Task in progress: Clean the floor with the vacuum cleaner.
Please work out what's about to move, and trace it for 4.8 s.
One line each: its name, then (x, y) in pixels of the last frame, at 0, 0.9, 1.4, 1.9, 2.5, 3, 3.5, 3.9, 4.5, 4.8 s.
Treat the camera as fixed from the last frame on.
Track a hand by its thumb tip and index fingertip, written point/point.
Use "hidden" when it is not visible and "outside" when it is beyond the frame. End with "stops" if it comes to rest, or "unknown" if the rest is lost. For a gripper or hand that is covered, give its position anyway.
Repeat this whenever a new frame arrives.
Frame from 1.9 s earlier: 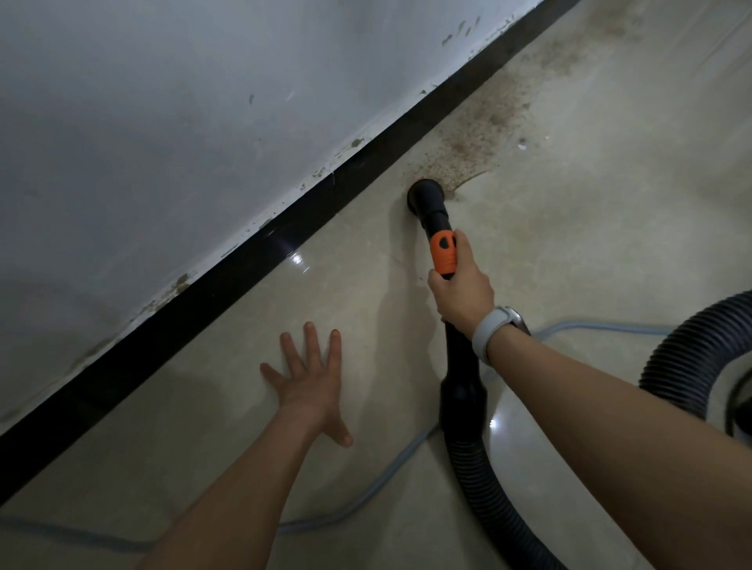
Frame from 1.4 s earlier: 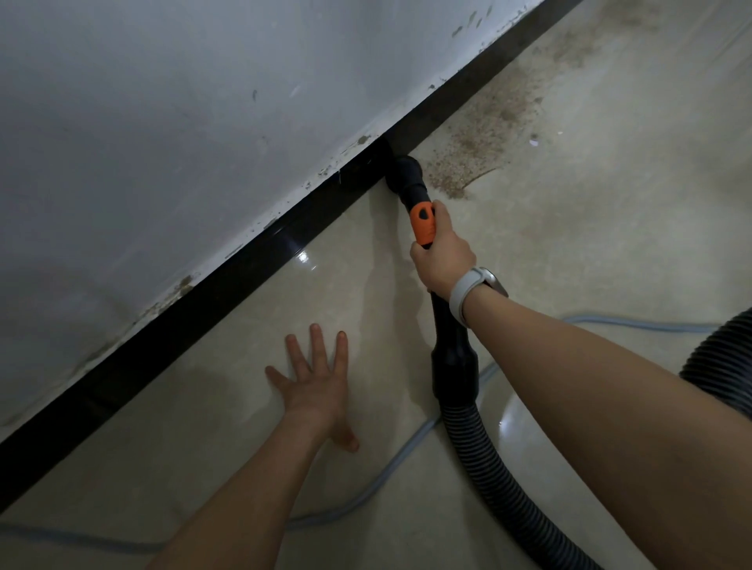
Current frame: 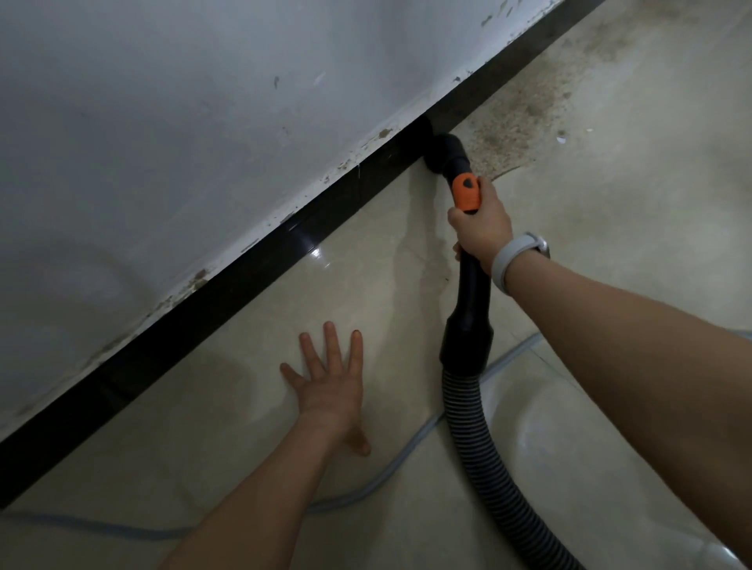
black vacuum hose wand with orange collar and round brush: (466, 193) hidden hidden hidden hidden hidden hidden hidden hidden outside

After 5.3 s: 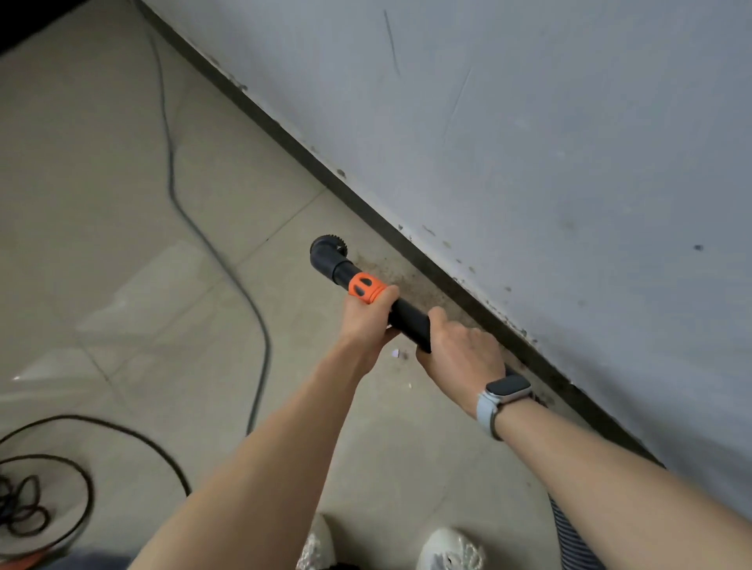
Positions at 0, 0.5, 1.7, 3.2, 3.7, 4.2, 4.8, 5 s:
black vacuum hose wand with orange collar and round brush: (371, 291) (389, 286) (419, 332) (349, 284) (377, 337) (395, 353) (403, 344) (390, 385)
left hand: (397, 294)/(387, 291) (406, 294)/(394, 283) (441, 339)/(427, 330) (317, 361)/(281, 329) (355, 333)/(350, 326) (402, 341)/(388, 339) (411, 328)/(402, 332) (393, 366)/(385, 369)
right hand: (419, 337)/(431, 326) (411, 338)/(425, 329) (449, 381)/(463, 375) (377, 327)/(384, 315) (405, 379)/(418, 365) (414, 409)/(421, 398) (416, 394)/(420, 390) (411, 433)/(416, 425)

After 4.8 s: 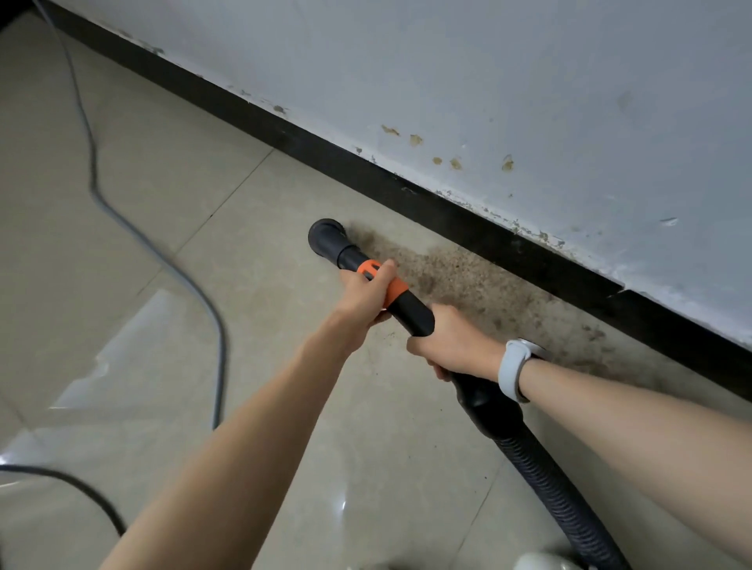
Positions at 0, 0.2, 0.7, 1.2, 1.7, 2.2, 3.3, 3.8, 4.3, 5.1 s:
black vacuum hose wand with orange collar and round brush: (385, 282) (378, 339) (372, 322) (426, 383) (424, 352) (462, 389) (422, 355) (364, 296) (400, 334) (375, 271)
left hand: (392, 261)/(383, 271) (378, 313)/(369, 322) (334, 346)/(307, 337) (348, 392)/(304, 347) (345, 393)/(307, 350) (346, 395)/(299, 353) (333, 394)/(306, 357) (334, 373)/(310, 350) (377, 302)/(363, 300) (368, 248)/(356, 252)
right hand: (415, 343)/(419, 336) (418, 398)/(423, 385) (362, 337)/(362, 287) (415, 395)/(415, 360) (405, 360)/(425, 340) (443, 399)/(451, 377) (422, 390)/(421, 352) (388, 335)/(410, 317) (418, 379)/(446, 369) (384, 316)/(407, 309)

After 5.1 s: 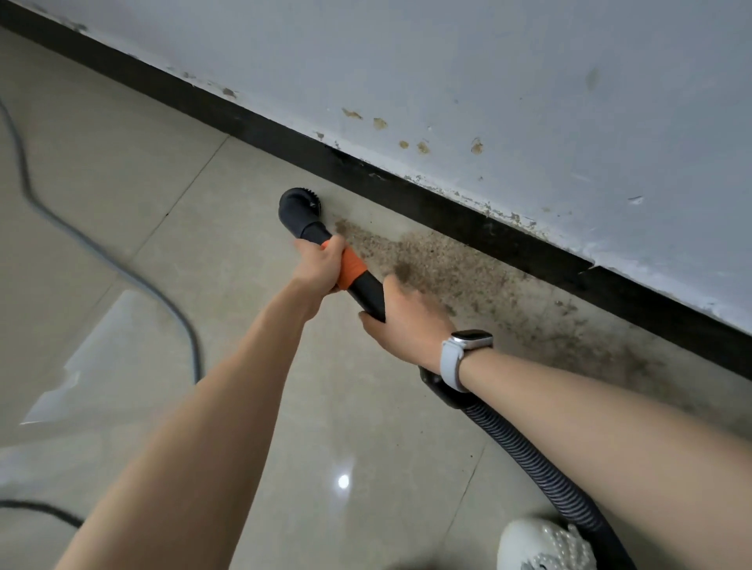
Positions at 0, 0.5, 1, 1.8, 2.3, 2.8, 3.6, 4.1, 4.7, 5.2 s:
black vacuum hose wand with orange collar and round brush: (348, 264) (382, 292) (338, 262) (412, 273) (481, 316) (547, 359) (527, 366) (330, 295) (378, 299) (432, 330)
left hand: (339, 240)/(326, 244) (371, 263)/(360, 267) (341, 241)/(337, 249) (434, 271)/(407, 262) (500, 312)/(473, 299) (571, 360)/(533, 337) (554, 363)/(534, 358) (350, 288)/(344, 289) (395, 296)/(391, 302) (451, 332)/(444, 330)
right hand: (361, 311)/(383, 302) (417, 361)/(451, 361) (385, 326)/(406, 316) (452, 353)/(481, 351) (523, 403)/(559, 408) (585, 458)/(620, 468) (568, 474)/(610, 481) (371, 372)/(401, 366) (398, 381)/(429, 384) (453, 423)/(486, 428)

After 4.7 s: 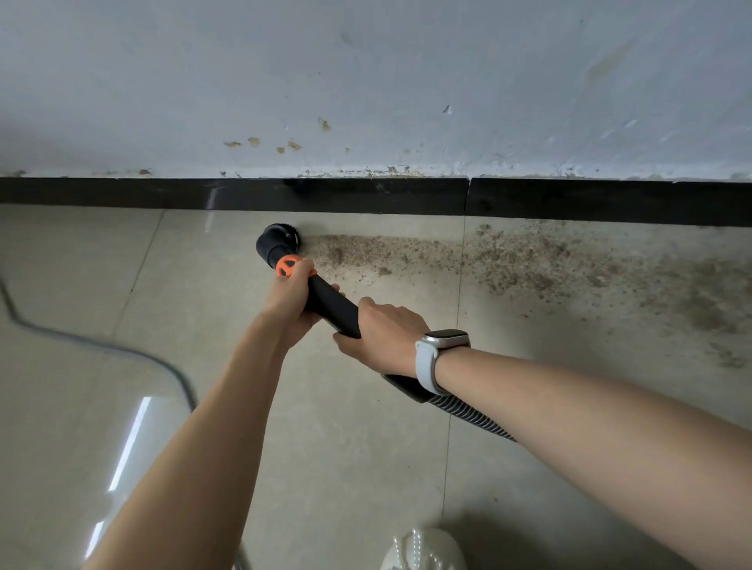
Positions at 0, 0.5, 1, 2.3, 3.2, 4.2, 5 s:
black vacuum hose wand with orange collar and round brush: (295, 271) (345, 277) (403, 282) (291, 273) (318, 265) (441, 274) (432, 264)
left hand: (315, 267)/(313, 273) (367, 276)/(365, 278) (425, 279)/(418, 281) (311, 265)/(311, 272) (340, 262)/(338, 269) (460, 272)/(455, 281) (457, 260)/(448, 268)
right hand: (335, 331)/(364, 325) (390, 346)/(421, 340) (450, 357)/(483, 353) (345, 332)/(373, 319) (352, 335)/(385, 334) (480, 355)/(513, 357) (479, 342)/(511, 341)

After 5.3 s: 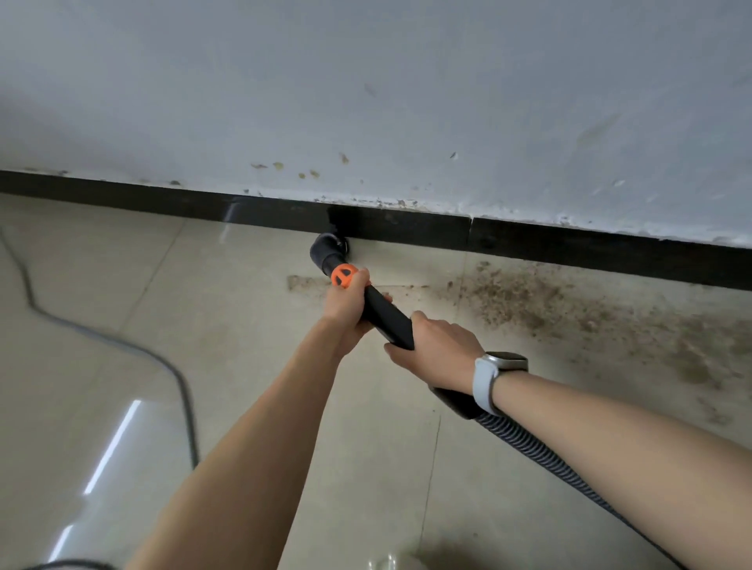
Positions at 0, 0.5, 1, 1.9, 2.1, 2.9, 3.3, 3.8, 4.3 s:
black vacuum hose wand with orange collar and round brush: (347, 279) (240, 292) (279, 344) (303, 331) (315, 343) (399, 361) (458, 360) (486, 350) (409, 335)
left hand: (369, 275)/(367, 283) (262, 289)/(263, 293) (298, 337)/(299, 344) (324, 328)/(325, 335) (337, 340)/(336, 347) (421, 358)/(419, 364) (480, 360)/(477, 367) (511, 347)/(501, 357) (432, 328)/(424, 337)
right hand: (386, 342)/(412, 338) (282, 345)/(307, 336) (325, 405)/(354, 392) (342, 402)/(374, 397) (358, 418)/(393, 417) (448, 446)/(484, 441) (506, 454)/(548, 459) (533, 448)/(565, 453) (453, 422)/(484, 423)

